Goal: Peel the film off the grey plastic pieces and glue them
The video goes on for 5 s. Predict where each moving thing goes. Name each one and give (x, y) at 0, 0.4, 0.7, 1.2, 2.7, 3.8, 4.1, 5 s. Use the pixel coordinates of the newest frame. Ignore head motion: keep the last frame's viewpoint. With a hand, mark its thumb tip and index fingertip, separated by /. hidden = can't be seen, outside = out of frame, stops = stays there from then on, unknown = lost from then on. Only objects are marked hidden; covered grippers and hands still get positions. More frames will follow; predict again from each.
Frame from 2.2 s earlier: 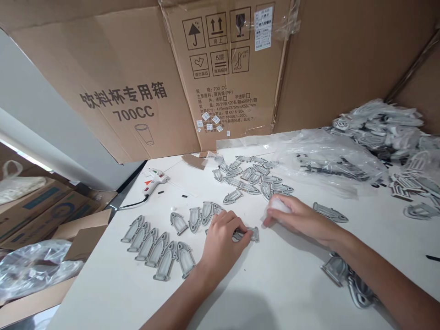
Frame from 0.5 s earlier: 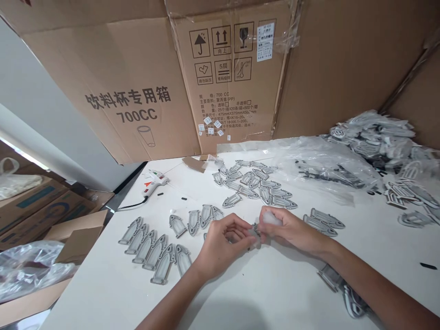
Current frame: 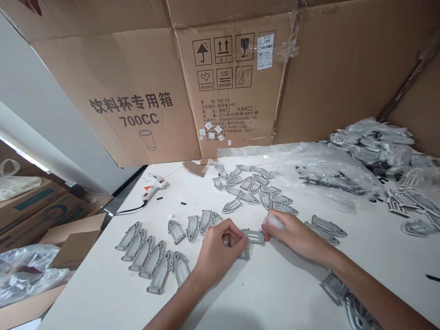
small translucent glue bottle: (274, 223) (269, 230) (268, 230) (268, 230) (258, 234) (270, 245) (272, 227) (269, 219)
grey arch-shaped plastic piece: (252, 237) (243, 237) (242, 237) (243, 238) hidden (250, 249) stops
left hand: (246, 240)/(240, 243) (241, 232)/(243, 233) (239, 230)/(243, 230) (242, 231)/(245, 232) (253, 241)/(249, 245) (238, 230)/(244, 228) (238, 235)/(249, 235) (250, 254)/(257, 261)
right hand: (261, 222)/(268, 235) (253, 232)/(262, 240) (253, 231)/(261, 239) (254, 232)/(261, 241) (245, 251)/(258, 242) (265, 273)/(269, 258) (261, 244)/(269, 239) (254, 230)/(264, 228)

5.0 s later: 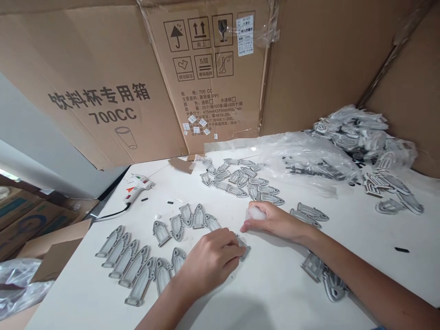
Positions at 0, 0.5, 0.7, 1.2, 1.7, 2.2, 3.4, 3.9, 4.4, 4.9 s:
small translucent glue bottle: (256, 214) (254, 219) (254, 219) (254, 220) (274, 187) (261, 208) (249, 238) (254, 223) (259, 206) (259, 216)
grey arch-shaped plastic piece: (240, 245) (240, 246) (240, 246) (241, 248) (240, 249) (238, 254) hidden (236, 259) stops
grey arch-shaped plastic piece: hidden hidden hidden (255, 193) (256, 195) (249, 220) (235, 236) (239, 233) (246, 232) (246, 232)
left hand: (237, 251)/(245, 257) (242, 250)/(244, 256) (243, 254)/(244, 257) (247, 261)/(238, 260) (246, 259)/(237, 265) (247, 259)/(231, 264) (253, 259)/(245, 249) (245, 240)/(241, 228) (247, 231)/(251, 236) (247, 232)/(246, 230)
right hand: (240, 227)/(251, 223) (241, 237)/(251, 231) (242, 237)/(252, 231) (242, 235)/(252, 231) (259, 187)/(270, 192) (248, 212)/(256, 214) (234, 257)/(251, 249) (239, 231)/(253, 237) (247, 210)/(260, 217) (252, 223)/(261, 228)

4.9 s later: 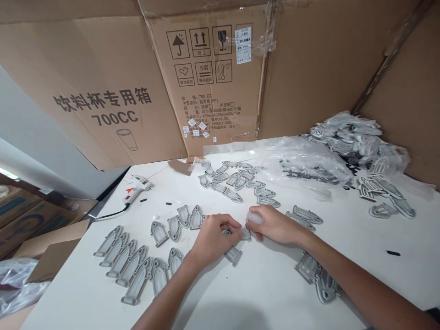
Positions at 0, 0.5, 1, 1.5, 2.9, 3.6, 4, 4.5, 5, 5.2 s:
small translucent glue bottle: (254, 218) (254, 219) (254, 219) (253, 220) (273, 191) (254, 217) (253, 218) (259, 204) (257, 208) (257, 207)
grey arch-shaped plastic piece: (241, 234) (242, 236) (243, 237) (245, 236) (245, 236) (233, 235) stops
grey arch-shaped plastic piece: (268, 202) (268, 202) (268, 202) (268, 202) (267, 202) (251, 244) (253, 247) (252, 241) stops
left hand: (243, 233)/(242, 232) (243, 230)/(242, 233) (243, 230)/(243, 235) (242, 233)/(240, 239) (248, 240)/(238, 252) (240, 240)/(227, 242) (253, 237)/(248, 230) (244, 220)/(241, 218) (243, 230)/(251, 234) (248, 231)/(254, 236)
right hand: (248, 224)/(256, 230) (248, 225)/(254, 230) (249, 226)/(254, 231) (249, 226)/(253, 231) (270, 192)/(277, 197) (239, 226)/(251, 230) (240, 232)/(258, 232) (244, 208)/(252, 215) (248, 211)/(257, 219) (247, 210)/(255, 219)

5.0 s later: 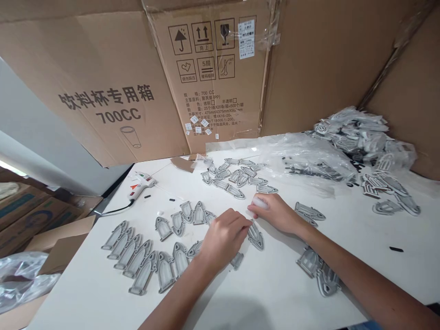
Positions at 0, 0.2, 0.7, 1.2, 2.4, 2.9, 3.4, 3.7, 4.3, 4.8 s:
small translucent glue bottle: (259, 204) (259, 203) (254, 209) (252, 213) (351, 263) (283, 226) (268, 196) (265, 199) stops
grey arch-shaped plastic piece: (255, 236) (255, 236) (257, 236) (260, 237) hidden (245, 250) (245, 245) stops
grey arch-shaped plastic piece: (309, 261) (309, 261) (309, 261) (309, 261) (309, 261) (261, 233) stops
grey arch-shaped plastic piece: hidden hidden hidden (326, 276) (323, 274) (271, 245) (272, 241) stops
left hand: (245, 224)/(253, 228) (250, 226)/(256, 230) (250, 236)/(253, 246) (252, 237)/(256, 250) (257, 242)/(253, 250) (245, 227)/(243, 238) (246, 220)/(253, 224) (256, 226)/(262, 223) (263, 222)/(273, 226) (262, 228)/(270, 226)
right hand: (250, 206)/(258, 214) (249, 205)/(257, 214) (246, 210)/(255, 217) (243, 216)/(252, 221) (329, 253)/(325, 265) (268, 219)/(272, 233) (255, 193)/(261, 203) (254, 198)/(263, 209) (256, 198)/(268, 207) (255, 199)/(264, 209)

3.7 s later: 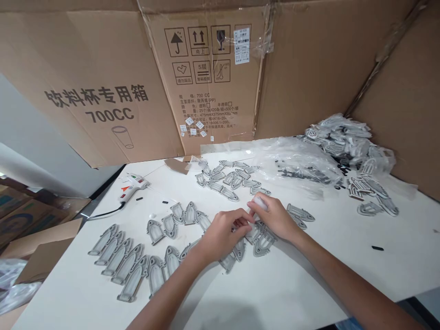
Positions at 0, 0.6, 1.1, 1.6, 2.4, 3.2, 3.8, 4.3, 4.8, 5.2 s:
small translucent glue bottle: (259, 203) (262, 203) (261, 203) (261, 202) (261, 203) (263, 203) (263, 204) (284, 201) (265, 208) (263, 199)
grey arch-shaped plastic piece: (254, 232) (256, 233) (256, 233) (257, 230) (249, 228) (235, 211) stops
grey arch-shaped plastic piece: (263, 244) (263, 244) (263, 244) (263, 244) (263, 244) (269, 237) (269, 235) hidden hidden hidden
grey arch-shaped plastic piece: hidden hidden hidden hidden hidden hidden hidden (287, 229) (259, 235) (260, 234)
left hand: (250, 229)/(255, 226) (256, 225)/(266, 229) (256, 231)/(263, 229) (251, 229)/(256, 233) (254, 213)/(251, 220) (265, 243)/(265, 247) (272, 253)/(268, 249) (251, 235)/(248, 242) (257, 240)/(259, 234) (263, 243)/(258, 237)
right hand: (249, 201)/(256, 212) (250, 201)/(262, 210) (249, 202)/(257, 212) (249, 202)/(256, 212) (248, 204)/(255, 214) (251, 204)/(264, 214) (251, 205)/(265, 213) (272, 203)/(287, 209) (251, 207)/(262, 217) (252, 197)/(263, 209)

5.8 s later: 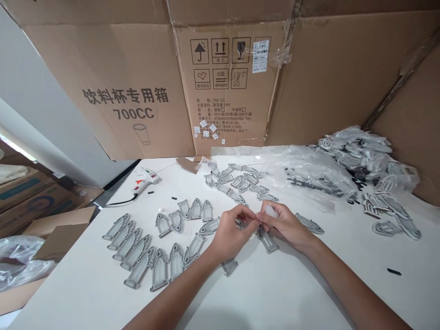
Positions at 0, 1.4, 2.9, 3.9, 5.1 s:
small translucent glue bottle: (270, 212) (268, 214) (270, 204) (265, 204) (279, 198)
grey arch-shaped plastic piece: (267, 239) (270, 245) (271, 248) (258, 227) (263, 217)
left hand: (259, 219)/(257, 222) (261, 240)/(266, 245) (272, 248)/(262, 250) (262, 228)/(254, 222) (252, 203)/(260, 205)
right hand: (256, 213)/(267, 220) (256, 215)/(266, 224) (258, 200)/(267, 212) (248, 207)/(264, 213) (268, 191)/(274, 208)

